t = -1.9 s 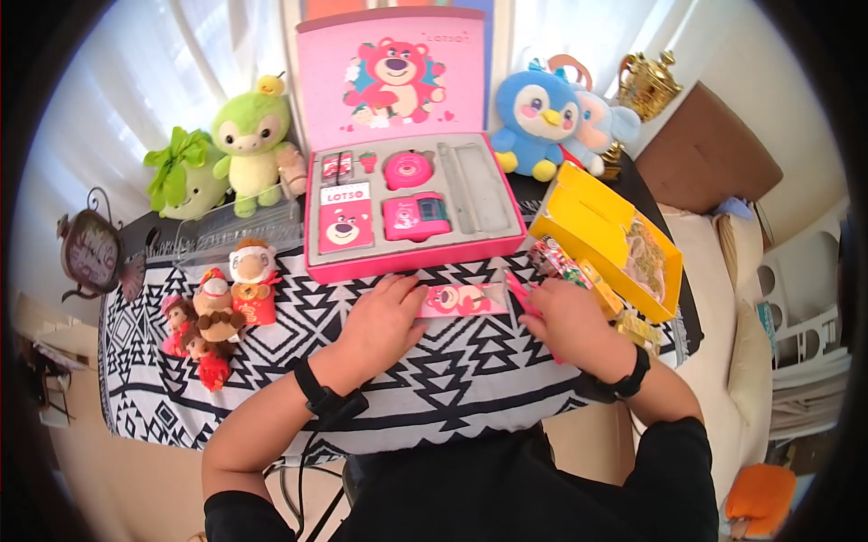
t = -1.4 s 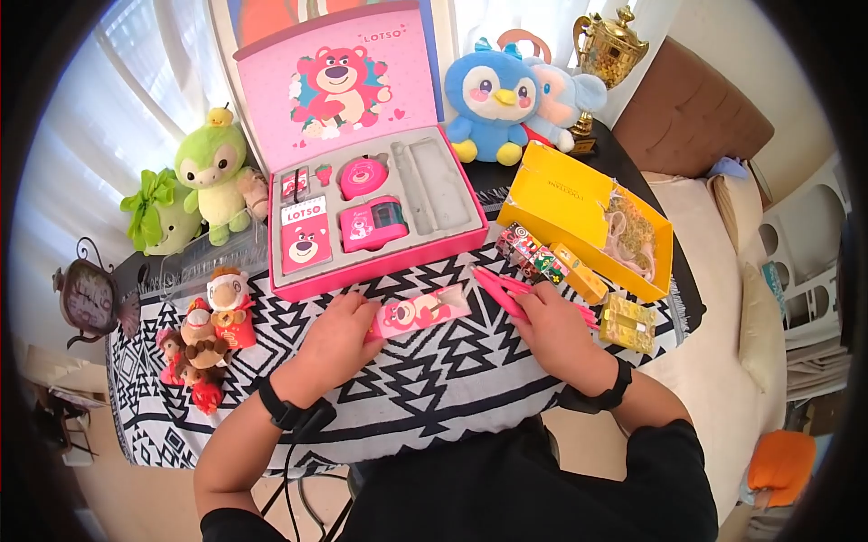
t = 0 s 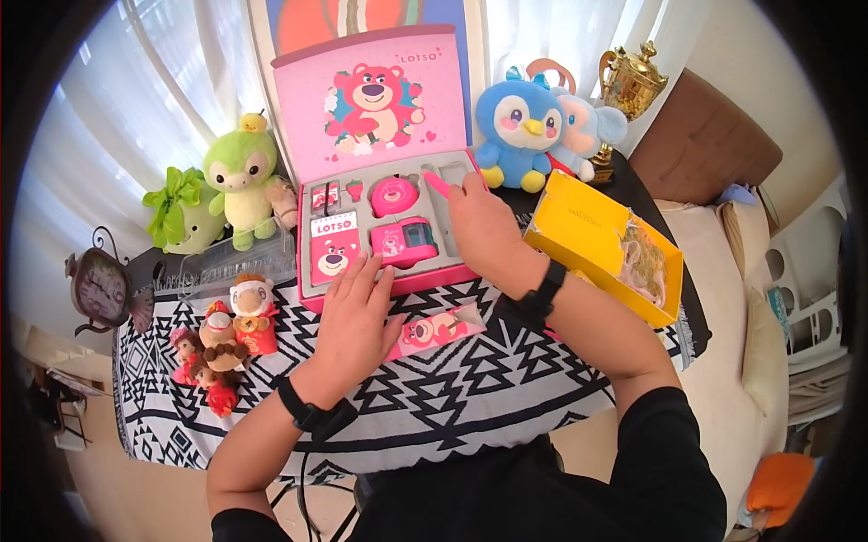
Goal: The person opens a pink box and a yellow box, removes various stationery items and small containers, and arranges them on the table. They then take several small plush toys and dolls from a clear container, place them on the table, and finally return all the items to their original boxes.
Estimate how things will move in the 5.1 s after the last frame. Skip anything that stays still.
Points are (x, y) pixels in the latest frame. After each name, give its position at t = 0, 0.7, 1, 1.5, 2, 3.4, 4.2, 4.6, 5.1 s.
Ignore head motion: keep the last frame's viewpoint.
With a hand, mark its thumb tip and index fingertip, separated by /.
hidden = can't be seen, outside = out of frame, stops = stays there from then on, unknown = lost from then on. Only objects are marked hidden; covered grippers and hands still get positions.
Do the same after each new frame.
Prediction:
thick pink electric eraser pen: (441, 187) (438, 203) (442, 212) stops
pink bear-print pencil sleeve: (434, 331) (434, 331) (441, 328) (438, 325) (459, 348) (463, 347) (456, 346) stops
pink pencil: hidden hidden (524, 315) (535, 318) (515, 337) hidden hidden hidden hidden
left hand: (395, 319)/(389, 271) (397, 325)/(389, 269) (413, 368)/(410, 326) (410, 361)/(405, 325) (423, 377)/(424, 341) (425, 375)/(430, 334) (419, 375)/(423, 334) stops
right hand: (462, 221)/(458, 201) (449, 233)/(445, 224) (547, 325)/(549, 313) (574, 354)/(576, 344) (552, 348)/(546, 337) (570, 348)/(570, 338) (574, 334)/(573, 325) (574, 330)/(572, 321) (572, 327)/(571, 317)

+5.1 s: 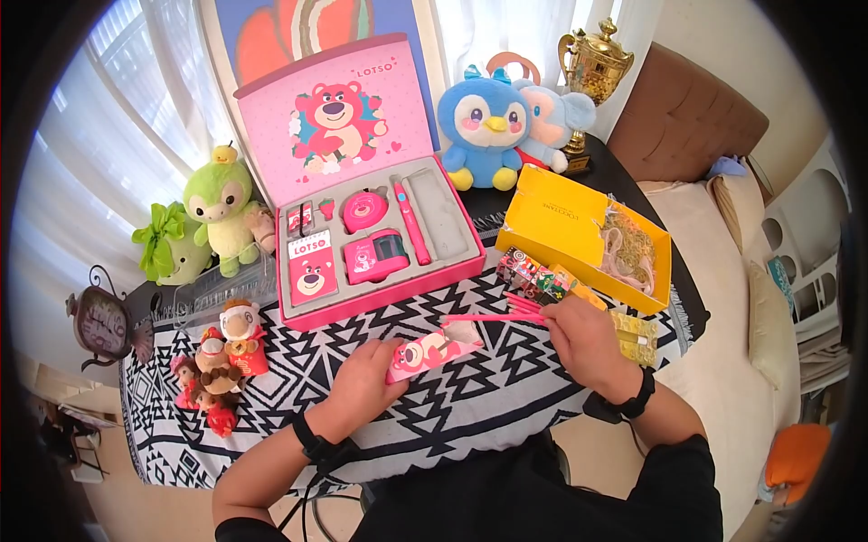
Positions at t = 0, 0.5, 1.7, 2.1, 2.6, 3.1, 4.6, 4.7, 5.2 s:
pink pencil: hidden hidden hidden (536, 316) (491, 329) (474, 326) hidden hidden hidden
right hand: (550, 326)/(546, 315) (553, 329)/(548, 319) (500, 358)/(501, 303) (558, 336)/(555, 328) (533, 337)/(527, 321) (501, 333)/(498, 295) (530, 342)/(527, 330) (526, 344)/(521, 331) (511, 349)/(501, 337)

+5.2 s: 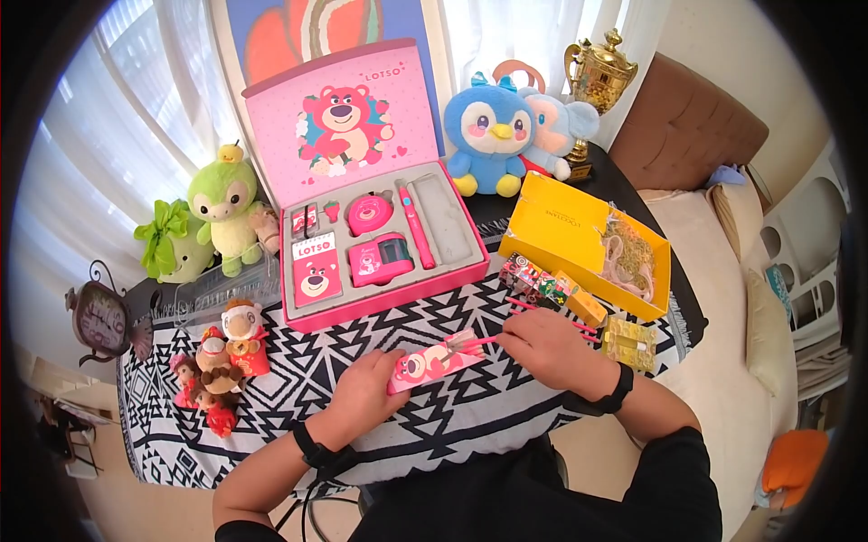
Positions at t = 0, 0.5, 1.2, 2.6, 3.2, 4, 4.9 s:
pink pencil: hidden hidden (523, 311) (464, 340) (467, 336) hidden hidden
right hand: (513, 353)/(504, 341) (499, 335)/(493, 306) (513, 340)/(511, 310) (499, 342)/(483, 326) (506, 343)/(482, 327) (483, 359)/(456, 347) (459, 364)/(440, 329)

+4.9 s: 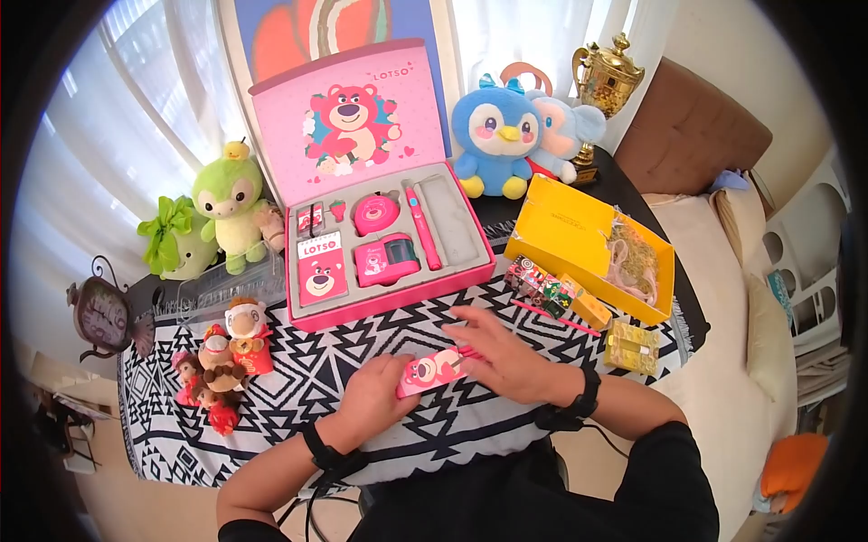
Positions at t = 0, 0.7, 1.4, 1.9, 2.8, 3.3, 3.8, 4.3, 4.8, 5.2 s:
pink bear-print pencil sleeve: (437, 370) (443, 379) (440, 367) (432, 367) (435, 377) (434, 376) (452, 387) stops
pink pencil: (556, 318) (556, 318) (556, 318) (547, 313) (491, 342) (474, 349) hidden hidden hidden hidden
left hand: (413, 395)/(412, 358) (426, 387)/(424, 385) (426, 401)/(418, 357) (416, 399)/(411, 356) (415, 403)/(412, 365) (414, 403)/(412, 365) (432, 413)/(435, 372) (428, 405)/(425, 367) stops
right hand: (464, 366)/(446, 330) (469, 348)/(465, 316) (516, 341)/(518, 312) (566, 340)/(566, 334) (539, 338)/(530, 327) (528, 341)/(511, 335) (473, 381)/(458, 347) (547, 342)/(542, 321) (560, 344)/(564, 333) (556, 350)/(547, 330)

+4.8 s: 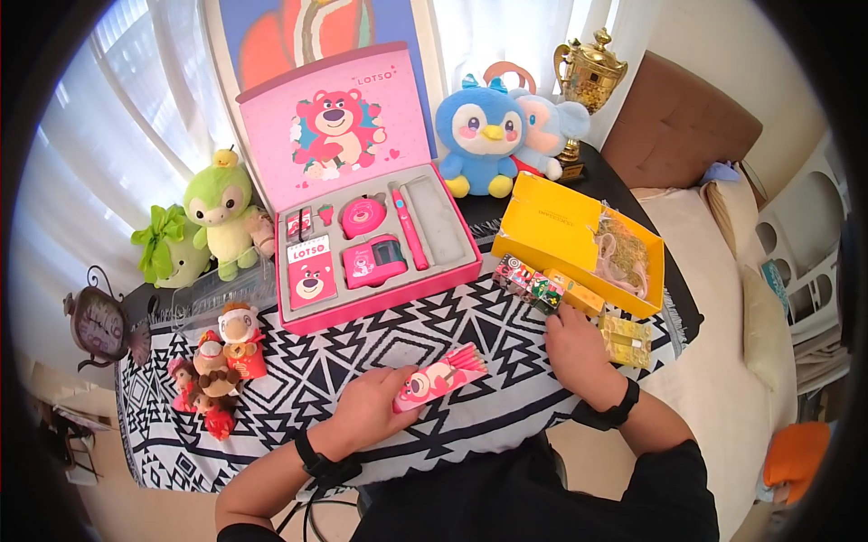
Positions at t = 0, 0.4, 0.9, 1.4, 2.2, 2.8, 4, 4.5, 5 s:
pink bear-print pencil sleeve: (438, 379) (440, 380) (439, 379) (441, 378) (443, 380) (434, 392) (431, 220) stops
left hand: (420, 409)/(416, 371) (423, 408)/(416, 371) (420, 409)/(415, 371) (422, 409)/(417, 370) (432, 396)/(422, 400) (410, 343)/(420, 349) (388, 340)/(370, 282) (382, 334)/(370, 281) (516, 292)/(526, 255)
right hand: (550, 340)/(554, 329) (546, 346)/(536, 326) (556, 333)/(566, 308) (526, 357)/(526, 338) (469, 360)/(468, 348) (490, 411)/(470, 397) (457, 263)/(448, 241) (556, 307)/(557, 280) (523, 308)/(533, 275)

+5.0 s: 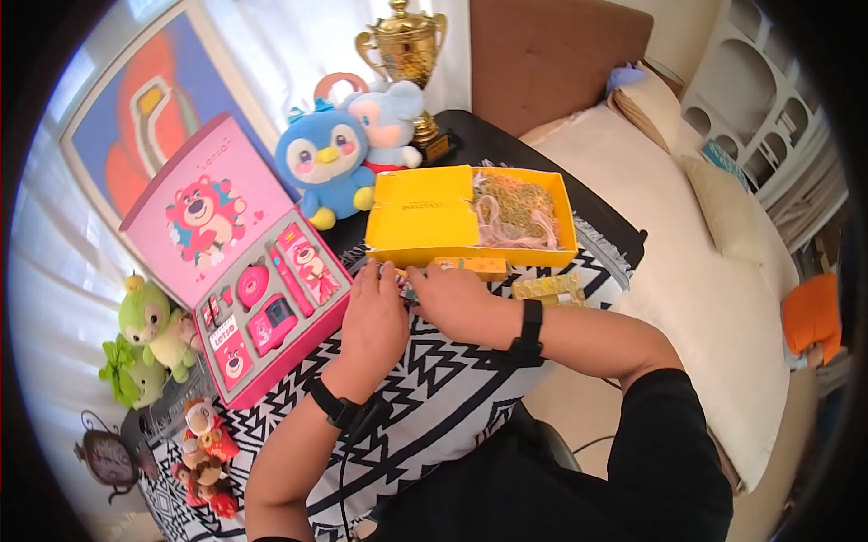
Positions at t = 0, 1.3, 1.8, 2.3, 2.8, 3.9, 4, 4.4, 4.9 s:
colorful patterned small box: (404, 286) (524, 225) stops
translucent yellow packet: (549, 291) (549, 291) (549, 291) (542, 303) (538, 208) (513, 214) (514, 214) (526, 205) (526, 205)
slim orange-yellow box: (471, 268) (471, 268) (471, 268) (471, 268) (471, 268) (471, 268) (471, 268) (464, 277) (468, 297)
left hand: (400, 302)/(394, 263) (483, 248)/(497, 232) (486, 252)/(496, 235) (488, 265)/(493, 239) (475, 264)/(493, 240) (472, 269)/(493, 244) (472, 268)/(493, 246) (439, 296)/(445, 276) (445, 307)/(446, 282)
right hand: (419, 312)/(418, 275) (540, 248)/(527, 222) (533, 260)/(523, 231) (554, 331)/(542, 293) (553, 244)/(540, 194) (528, 229)/(502, 214) (528, 227)/(505, 212) (501, 304)/(489, 288) (501, 308)/(495, 287)

